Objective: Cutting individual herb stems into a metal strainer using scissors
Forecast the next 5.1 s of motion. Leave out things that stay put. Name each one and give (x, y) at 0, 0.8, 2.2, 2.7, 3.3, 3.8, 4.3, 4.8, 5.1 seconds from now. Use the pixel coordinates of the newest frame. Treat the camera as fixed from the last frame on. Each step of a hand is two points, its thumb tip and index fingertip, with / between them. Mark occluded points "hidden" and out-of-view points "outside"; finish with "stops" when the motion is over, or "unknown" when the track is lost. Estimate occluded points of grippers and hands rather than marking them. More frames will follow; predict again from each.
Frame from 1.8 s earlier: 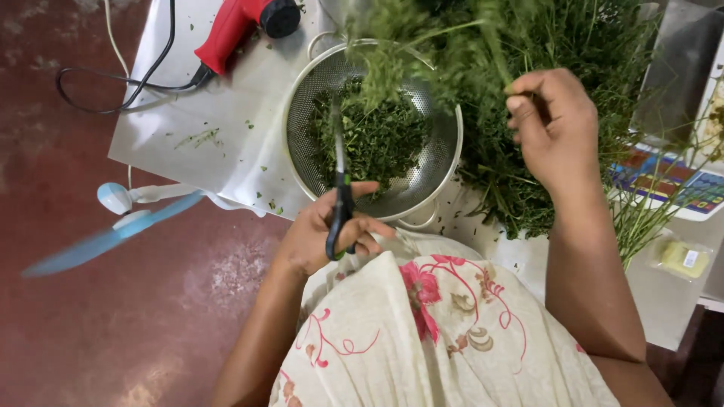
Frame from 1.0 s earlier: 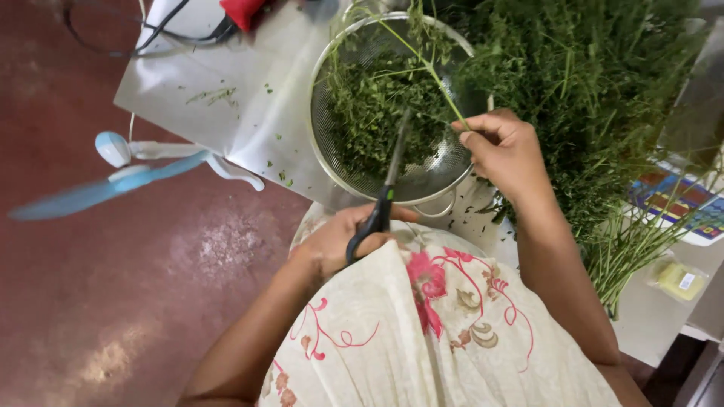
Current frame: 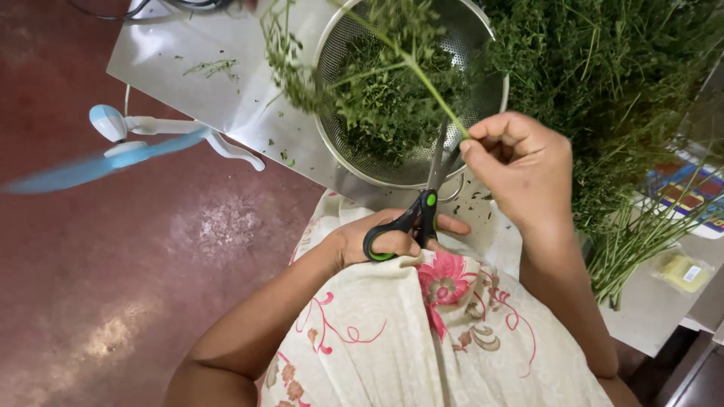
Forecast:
black and green scissors: (430, 199) (427, 157) (415, 142) (418, 154) (408, 151) (348, 166) (392, 138) (413, 123) (407, 128)
long branching herb stem: (409, 61) (439, 49) (463, 74) (459, 98) (487, 84) (526, 43) (508, 84) (507, 129) (520, 129)
left hand: (418, 251)/(459, 229) (430, 204)/(456, 189) (415, 191)/(440, 172) (409, 204)/(451, 180) (411, 199)/(435, 177) (353, 213)/(382, 190) (391, 180)/(435, 161) (416, 177)/(437, 136) (417, 172)/(433, 157)
right hand: (470, 143)/(473, 131) (486, 125)/(491, 116) (502, 153)/(498, 148) (509, 163)/(495, 152) (521, 159)/(512, 146) (561, 120)/(562, 107) (537, 147)/(536, 135) (553, 185)/(551, 171) (567, 184)/(563, 175)

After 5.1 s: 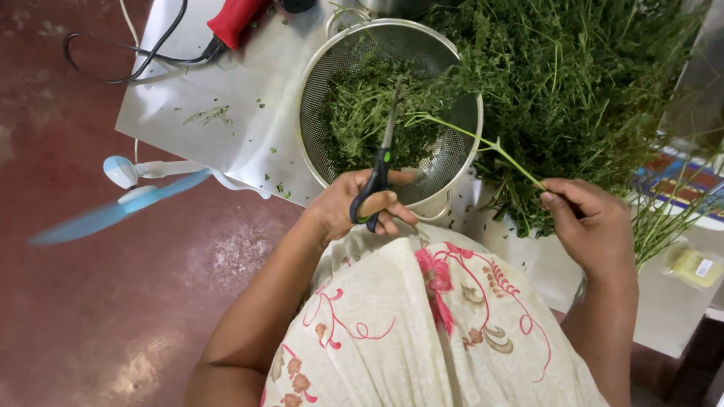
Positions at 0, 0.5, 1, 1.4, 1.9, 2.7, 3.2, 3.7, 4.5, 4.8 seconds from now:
black and green scissors: (385, 157) (379, 151) (339, 135) (321, 160) (318, 164) (296, 182) (332, 178) (332, 159) (339, 173) (357, 209)
long branching herb stem: (496, 146) outside hidden hidden hidden hidden hidden hidden hidden hidden
small leafy herb sprig: hidden hidden hidden hidden (427, 153) (381, 53) (411, 93) (393, 162) (409, 154) (413, 101)
left hand: (397, 197)/(414, 181) (395, 192)/(407, 173) (368, 177)/(375, 153) (348, 203)/(358, 171) (345, 204)/(356, 171) (325, 215)/(335, 189) (353, 232)/(373, 175) (376, 195)/(361, 151) (364, 217)/(360, 163) (365, 251)/(374, 206)
right hand: (547, 194)/(542, 185) (715, 260)/(715, 256) (612, 184)/(622, 176) (416, 113)/(405, 90) (420, 170)/(420, 164) (396, 68)/(386, 67) (410, 114)/(414, 104) (389, 138)/(381, 142) (424, 136)/(413, 128) (417, 114)/(438, 79)

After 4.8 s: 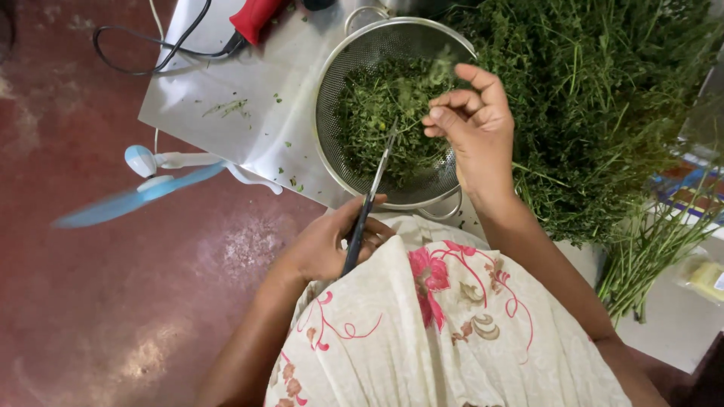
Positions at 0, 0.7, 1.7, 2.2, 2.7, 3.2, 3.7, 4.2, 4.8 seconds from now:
black and green scissors: (369, 201) (383, 191) (381, 177) (384, 171) (346, 192) (347, 157) (407, 174) (397, 173) (395, 168)
small leafy herb sprig: (430, 96) (449, 91) (440, 86) (442, 77) (423, 112) hidden hidden hidden hidden
left hand: (375, 243)/(386, 200) (390, 239)/(391, 189) (377, 225)/(395, 184) (381, 213)/(397, 197) (344, 233)/(356, 215) (317, 193)/(371, 186) (394, 199)/(425, 207) (393, 215)/(421, 201) (388, 210)/(419, 194)
right hand: (433, 109)/(456, 75) (451, 101)/(472, 83) (425, 109)/(454, 90) (424, 109)/(451, 100) (440, 111)/(442, 112) (564, 154)/(557, 150) (653, 206)/(674, 206) (563, 196)/(563, 181) (542, 172)/(538, 164)

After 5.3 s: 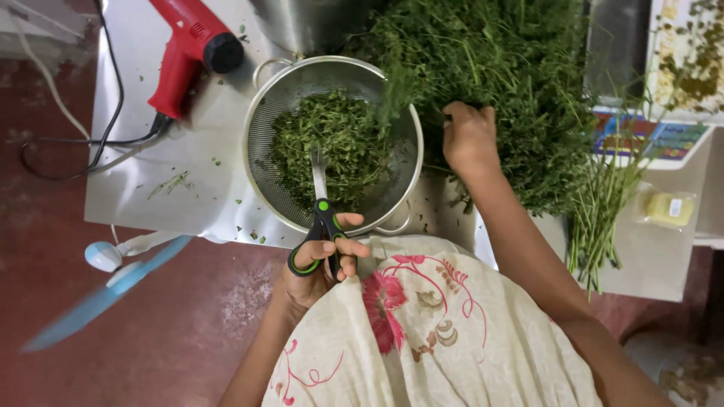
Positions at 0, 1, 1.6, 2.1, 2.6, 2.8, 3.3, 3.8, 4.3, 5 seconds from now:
black and green scissors: (322, 206) (333, 192) (337, 189) (330, 192) (339, 193) (331, 195) (319, 187) (325, 201) (359, 208) (355, 186)
pale-stalked leafy herb stem: (441, 96) (470, 92) (471, 111) (471, 111) (471, 111) (471, 111) (471, 111) (471, 111) hidden hidden
thick-ended herb stem: hidden hidden hidden hidden hidden (496, 131) (501, 86) outside (429, 108) (433, 129)
left hand: (333, 247)/(359, 220) (343, 233)/(369, 210) (345, 228)/(370, 208) (344, 230)/(366, 209) (353, 231)/(375, 208) (345, 234)/(368, 210) (347, 230)/(366, 203) (348, 247)/(375, 218) (362, 254)/(412, 217) (378, 231)/(391, 199)
right hand: (450, 124)/(445, 110) (497, 122)/(490, 119) (474, 155)/(469, 150) (473, 152)/(480, 151) (438, 168)/(442, 162) (503, 137)/(500, 131) unknown

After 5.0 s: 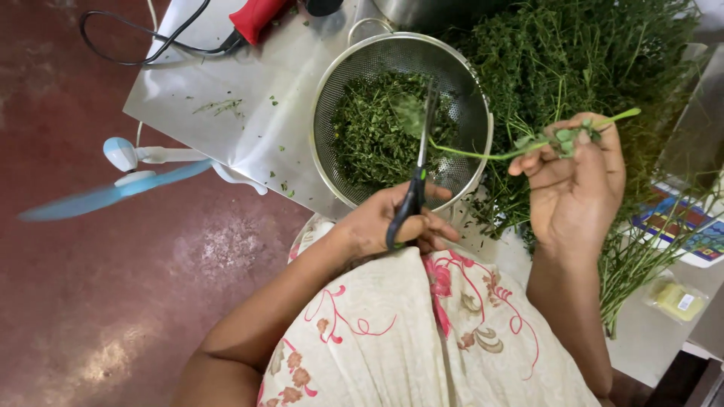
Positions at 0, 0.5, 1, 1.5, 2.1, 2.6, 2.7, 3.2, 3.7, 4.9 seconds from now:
black and green scissors: (420, 175) (399, 185) (409, 198) (403, 186) (349, 146) (390, 190) (392, 187) (400, 193) (405, 191) (393, 170)
thick-ended herb stem: (526, 148) (495, 128) (466, 109) (455, 127) (514, 135) (491, 100) (495, 103) (484, 107) (465, 122) (461, 132)
left hand: (428, 226)/(448, 201) (407, 241)/(432, 189) (401, 250)/(439, 223) (408, 234)/(438, 220) (362, 178)/(388, 163) (386, 238)/(427, 218) (391, 236)/(423, 217) (393, 239)/(432, 225) (399, 241)/(434, 217) (409, 213)/(427, 200)
right hand: (575, 137)/(572, 127) (536, 116)/(541, 108) (478, 104)/(483, 104) (470, 128)/(465, 123) (548, 122)/(544, 120) (539, 99)/(528, 104) (537, 94)/(526, 107) (519, 93)/(520, 109) (493, 116)/(496, 123) (498, 128)/(486, 128)

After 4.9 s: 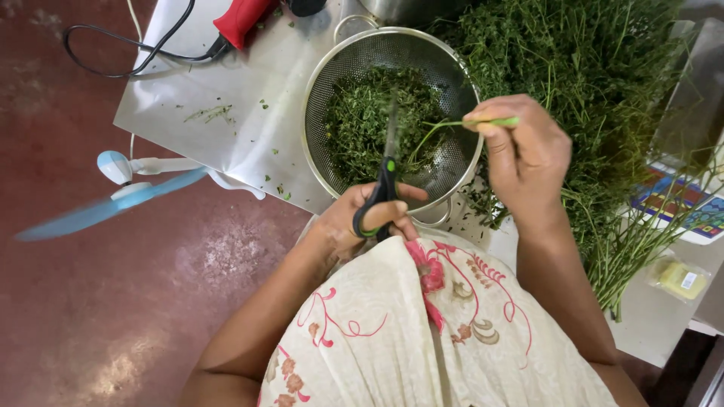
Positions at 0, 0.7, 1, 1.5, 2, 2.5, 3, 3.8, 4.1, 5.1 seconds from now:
black and green scissors: (388, 166) (403, 170) (407, 164) (399, 167) (381, 172) (389, 175) (394, 190) (346, 141) (372, 196) (404, 190)
thick-ended herb stem: (452, 123) (707, 192) hidden hidden hidden hidden hidden hidden hidden hidden
thin dark-leaved herb stem: hidden hidden hidden hidden (577, 118) outside (504, 92) (462, 129) (463, 118) (452, 125)
left hand: (407, 208)/(423, 194) (401, 209)/(431, 193) (410, 209)/(434, 190) (414, 214)/(427, 190) (397, 216)/(413, 191) (406, 220)/(422, 192) (408, 245)/(430, 202) (380, 184)/(388, 145) (374, 236)/(413, 221) (412, 233)/(432, 228)
right hand: (489, 116)/(476, 118) outside (677, 275)/(668, 267) (591, 153)/(585, 147) (626, 145)/(623, 147) outside (546, 113)/(550, 111) (501, 140)/(499, 142) (500, 129)/(496, 133) (489, 136)/(488, 138)

